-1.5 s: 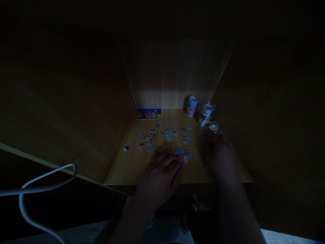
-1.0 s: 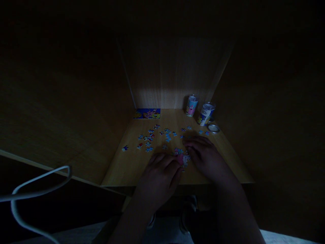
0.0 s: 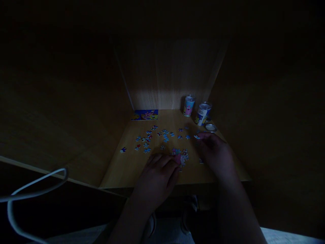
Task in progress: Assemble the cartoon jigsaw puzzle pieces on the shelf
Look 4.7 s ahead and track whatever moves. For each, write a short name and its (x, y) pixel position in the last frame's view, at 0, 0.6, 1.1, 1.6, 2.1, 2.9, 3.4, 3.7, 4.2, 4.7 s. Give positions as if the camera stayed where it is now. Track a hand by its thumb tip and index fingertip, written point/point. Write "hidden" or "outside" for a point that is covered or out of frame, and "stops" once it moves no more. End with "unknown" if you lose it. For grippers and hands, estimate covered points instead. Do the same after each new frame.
small blue and white jigsaw piece: (197, 137) (195, 137) (188, 144) (183, 150) (181, 151) (180, 151) (181, 152) (181, 152) hidden hidden
small blue patterned jigsaw piece: (180, 137) (180, 137) (180, 137) (180, 137) (180, 137) (180, 137) (180, 137) (180, 137) (178, 135) (183, 147)
right hand: (199, 139)/(198, 137) (197, 139)/(195, 137) (191, 144)/(187, 145) (185, 150)/(182, 151) (185, 151)/(181, 152) (186, 152)/(181, 152) (188, 146)/(183, 147) (193, 146)/(186, 142) (181, 138)/(180, 138) (183, 148)/(184, 146)

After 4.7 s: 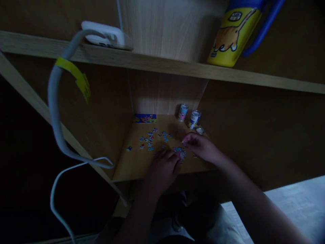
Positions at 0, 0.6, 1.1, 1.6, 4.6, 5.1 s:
small blue patterned jigsaw piece: (183, 143) (191, 161) (186, 157) (187, 159) hidden hidden
right hand: (183, 145)/(183, 144) (191, 162)/(192, 161) (186, 159)/(185, 158) (188, 159)/(188, 157) (194, 156)/(194, 155) (191, 157)/(192, 157)

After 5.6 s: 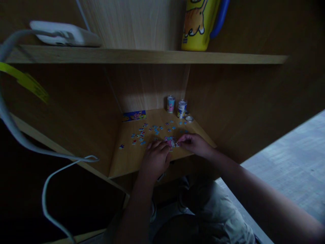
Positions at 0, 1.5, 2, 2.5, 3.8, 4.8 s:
right hand: (177, 144)/(178, 145) (183, 139)/(190, 144) (183, 135)/(188, 141) stops

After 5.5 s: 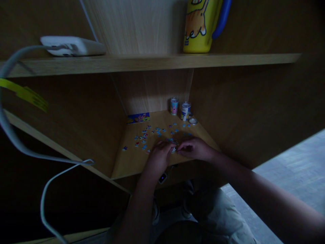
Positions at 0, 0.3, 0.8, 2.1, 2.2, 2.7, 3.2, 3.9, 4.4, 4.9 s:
right hand: (178, 153)/(178, 153) (179, 152)/(179, 150) (182, 151)/(176, 152) (181, 151)/(175, 152) (181, 152)/(175, 153) (184, 145)/(179, 146) (182, 149)/(184, 149) (179, 150)/(181, 149) stops

